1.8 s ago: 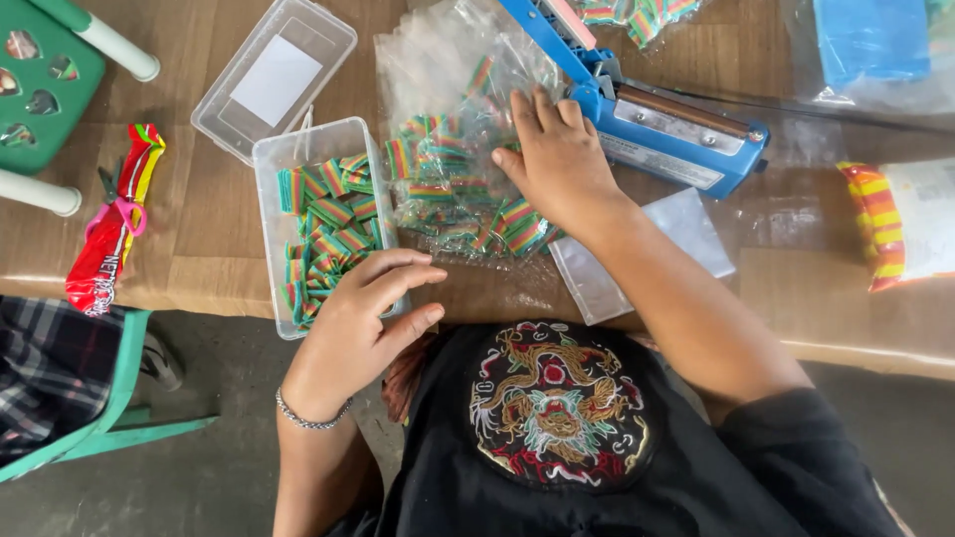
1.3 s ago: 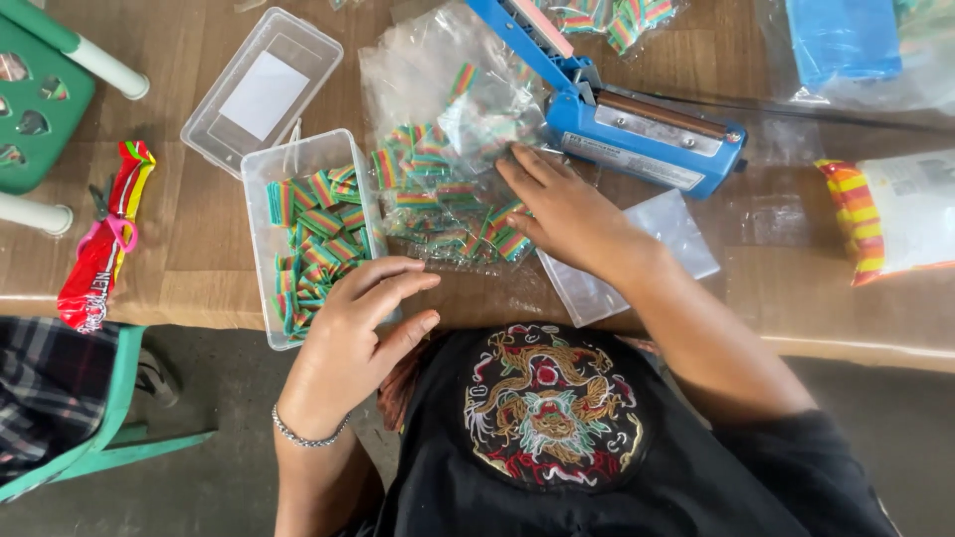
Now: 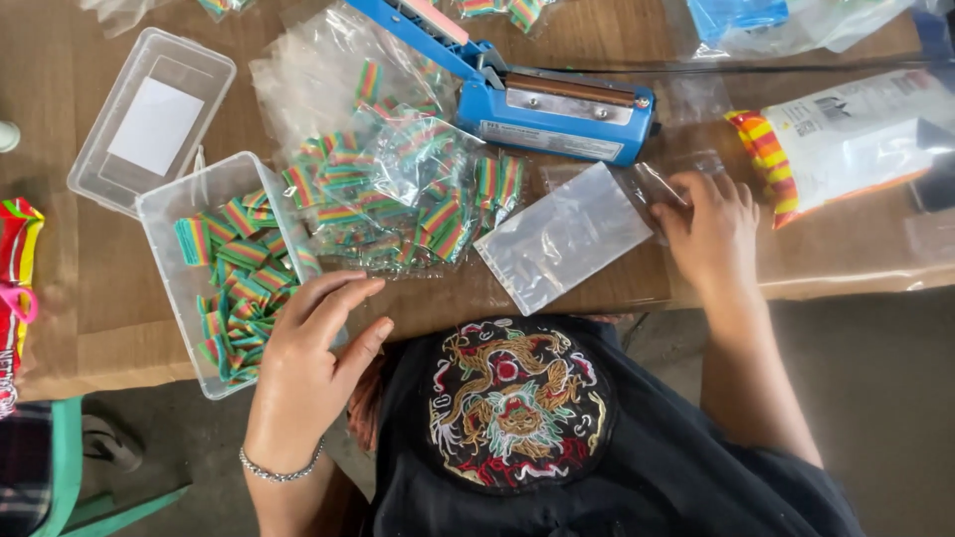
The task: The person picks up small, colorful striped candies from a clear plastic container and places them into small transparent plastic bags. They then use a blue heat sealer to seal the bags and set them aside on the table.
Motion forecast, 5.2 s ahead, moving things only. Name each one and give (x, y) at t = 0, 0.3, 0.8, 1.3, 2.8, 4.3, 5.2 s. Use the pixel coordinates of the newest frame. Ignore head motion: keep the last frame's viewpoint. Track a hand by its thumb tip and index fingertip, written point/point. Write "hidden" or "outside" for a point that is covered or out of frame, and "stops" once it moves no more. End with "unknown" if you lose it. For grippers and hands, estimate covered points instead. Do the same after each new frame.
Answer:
small clear plastic bag: (671, 182) (674, 161) (380, 245) (415, 196) (367, 289) (378, 295) (380, 301)
stack of striped candies: hidden hidden hidden hidden hidden (151, 330) (206, 294)
left hand: (385, 323)/(380, 281) (367, 323)/(360, 280) (409, 262)/(409, 249) (387, 252)/(343, 183) (170, 252)/(170, 239) (138, 337)/(98, 318) (182, 317)/(168, 286)
right hand: (659, 208)/(674, 183) (663, 190)/(693, 153) (441, 259)/(446, 246) (483, 171)/(505, 179) (430, 222)/(422, 221) (442, 226)/(428, 222) (439, 229)/(433, 226)

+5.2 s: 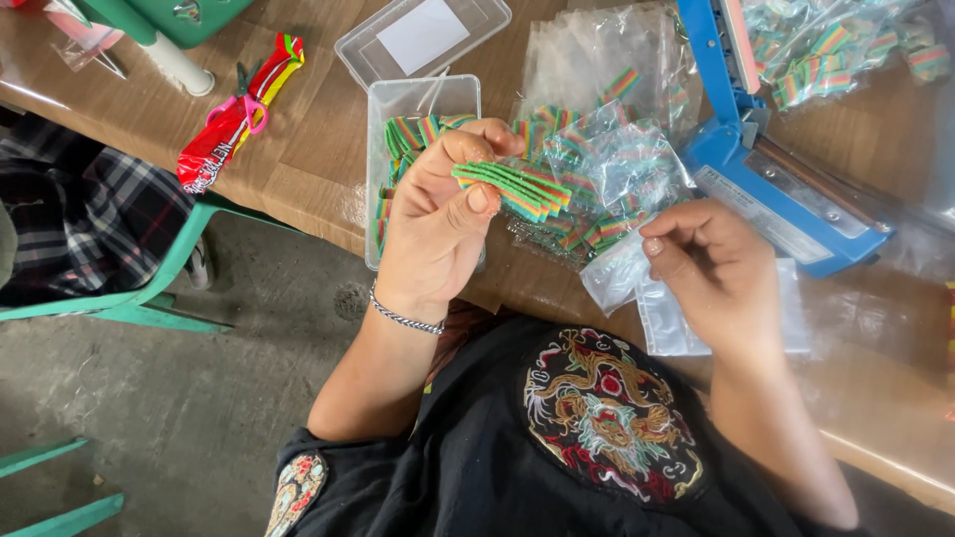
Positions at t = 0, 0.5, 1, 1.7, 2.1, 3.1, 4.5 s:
small clear plastic bag: (619, 270) (619, 274) (620, 275) (617, 277) (619, 257) (669, 237) (635, 249)
stack of striped candies: (512, 188) (508, 206) (512, 228) (523, 234) (607, 233) (635, 265) (625, 264)
left hand: (489, 195)/(484, 166) (484, 209)/(492, 185) (498, 225)/(499, 202) (514, 231)/(507, 207) (611, 233)/(589, 225) (437, 153)/(418, 140) (649, 210)/(644, 199)
right hand: (652, 240)/(652, 234) (653, 243)/(653, 239) (652, 244)/(648, 237) (649, 247)/(646, 240) (635, 206)/(634, 203) (727, 192)/(728, 183) (646, 192)/(644, 187)

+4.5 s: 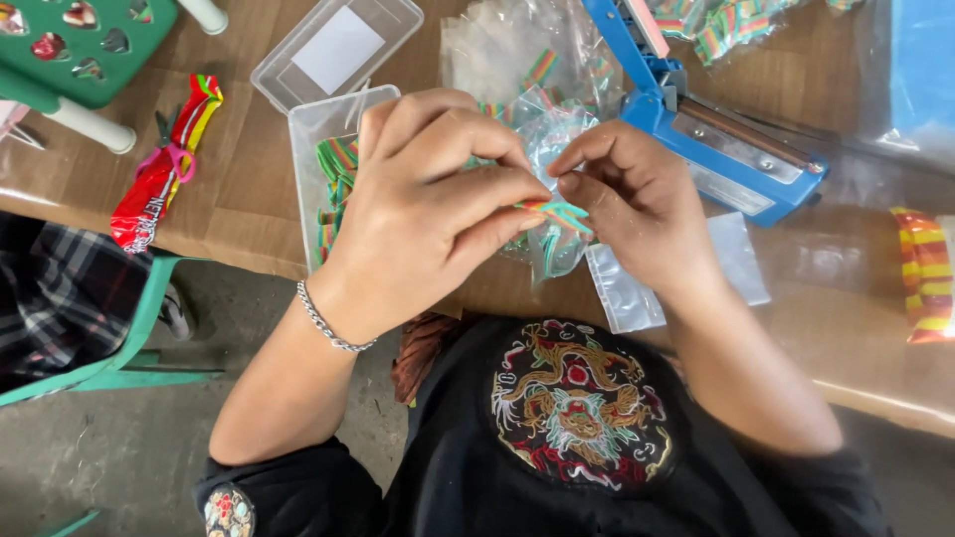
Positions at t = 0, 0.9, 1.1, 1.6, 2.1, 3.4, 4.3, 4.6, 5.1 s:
small clear plastic bag: (557, 239) (552, 189) (497, 123) (386, 40) (431, 89) stops
small clear plastic bag: hidden hidden hidden hidden hidden (673, 211) hidden hidden (623, 213)
stack of striped candies: (554, 254) (528, 230) (495, 169) (391, 60) hidden hidden hidden hidden hidden
left hand: (546, 203)/(540, 192) (543, 189)/(515, 190) (473, 89)/(471, 91) (425, 30)/(421, 46) unknown
right hand: (561, 177)/(556, 173) (642, 133)/(630, 98) (719, 137)/(710, 101) (734, 151)/(728, 130) (736, 175)/(734, 155) (698, 224)/(727, 235) (732, 225)/(756, 220) (734, 235)/(770, 206) (646, 210)/(664, 221)

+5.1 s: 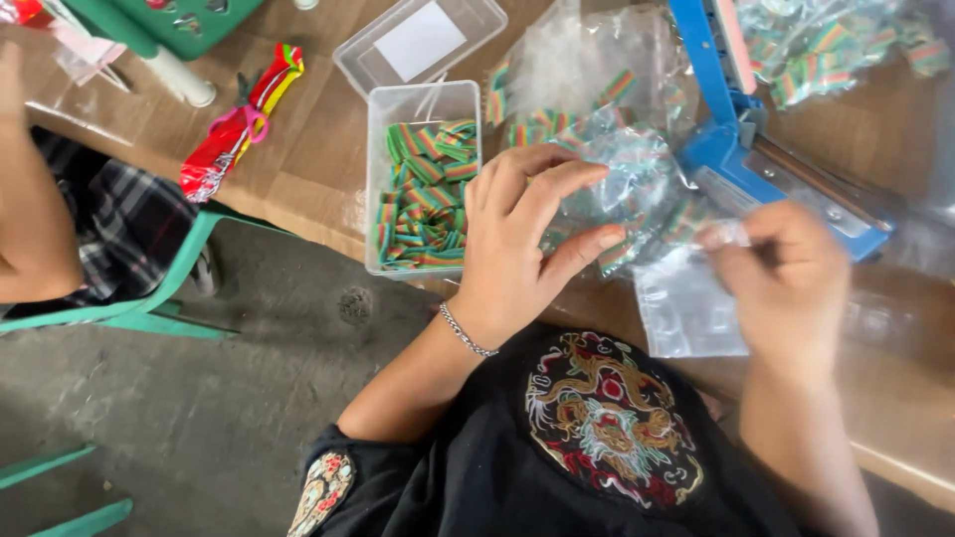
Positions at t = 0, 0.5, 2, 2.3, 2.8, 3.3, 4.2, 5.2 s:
small clear plastic bag: (686, 231) (644, 241) (612, 258) (612, 263) (604, 261) (595, 260) (597, 265) (587, 271)
stack of striped candies: hidden hidden hidden hidden hidden (424, 147) (456, 193) (495, 237)
left hand: (625, 239)/(608, 188) (622, 247)/(618, 251) (389, 146)/(395, 137) (397, 141)/(397, 138) (391, 135)/(393, 143) (438, 158)/(414, 164) (445, 217)/(448, 197) (480, 244)/(480, 230)
right hand: (710, 232)/(729, 244) (672, 240)/(679, 242) (646, 241)/(644, 235) (643, 244)/(640, 238) (635, 236)/(631, 230) (630, 227)/(628, 222) (634, 234)/(631, 227) (626, 233)/(625, 227)

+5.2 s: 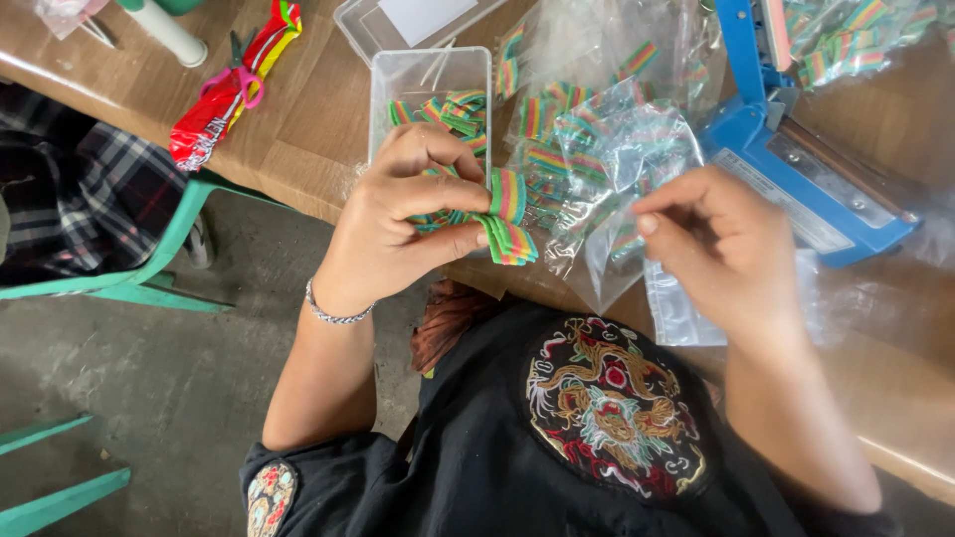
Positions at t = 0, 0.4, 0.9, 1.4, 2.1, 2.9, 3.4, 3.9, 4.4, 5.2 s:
small clear plastic bag: (600, 257) (594, 252) (588, 260) (582, 266) (611, 246) (614, 251) (606, 249) (606, 243) (618, 217) (638, 113)
stack of striped candies: (507, 218) (609, 261) (604, 267) (598, 245) (616, 265) (618, 269) (617, 266) (624, 256) (623, 239) hidden
small bunch of striped candies: hidden hidden hidden hidden hidden hidden (470, 90) (639, 213) hidden hidden
left hand: (491, 225)/(492, 211) (588, 262)/(572, 252) (579, 269)/(564, 257) (597, 254)/(571, 223) (430, 145)/(399, 139) (406, 105)/(415, 122) (465, 98)/(439, 82) (625, 219)/(597, 208) (659, 274)/(630, 215) outside
right hand: (643, 217)/(643, 212) (624, 202)/(625, 201) (609, 207)/(613, 206) (610, 212)/(612, 213) (657, 195)/(652, 193) (659, 202)/(656, 196) (649, 194)/(645, 193) (647, 180)/(645, 181) (675, 162)/(674, 159) (874, 220)/(867, 197)

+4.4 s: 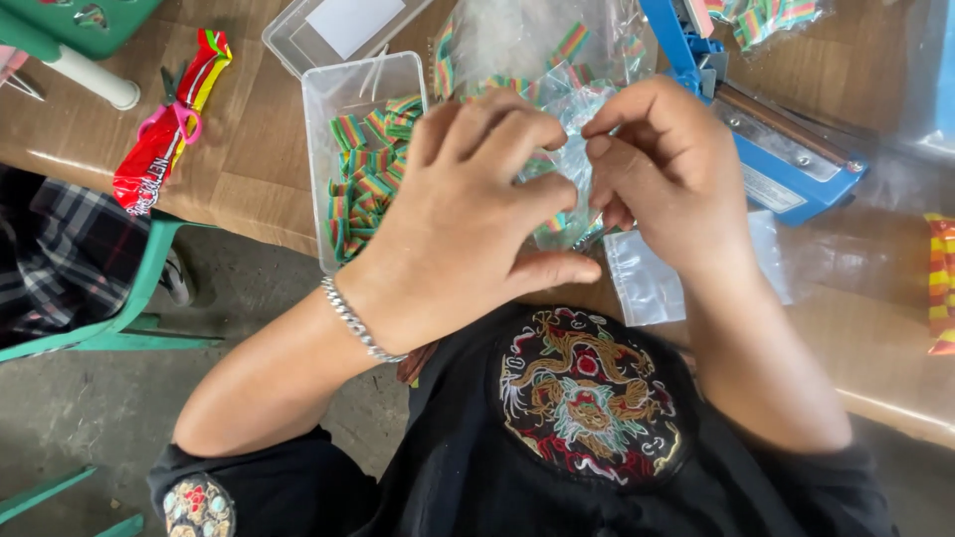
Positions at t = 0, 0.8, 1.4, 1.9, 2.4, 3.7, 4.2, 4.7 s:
small clear plastic bag: (570, 201) (573, 96) stops
small clear plastic bag: hidden hidden (882, 258) (831, 230) (595, 212) (526, 227) (523, 222) (537, 227)
left hand: (590, 259)/(553, 204) outside (483, 209)/(482, 171) (450, 225)/(443, 187) (620, 266)/(582, 233) (496, 227)/(497, 211) (362, 130)/(371, 124) (349, 110)/(345, 105)
right hand: (597, 143)/(594, 141) (799, 174)/(794, 152) (750, 241)/(795, 216) (792, 239)/(808, 236) (620, 192)/(632, 205) (567, 224)/(568, 198) (558, 203)/(557, 201) (571, 209)/(569, 207)

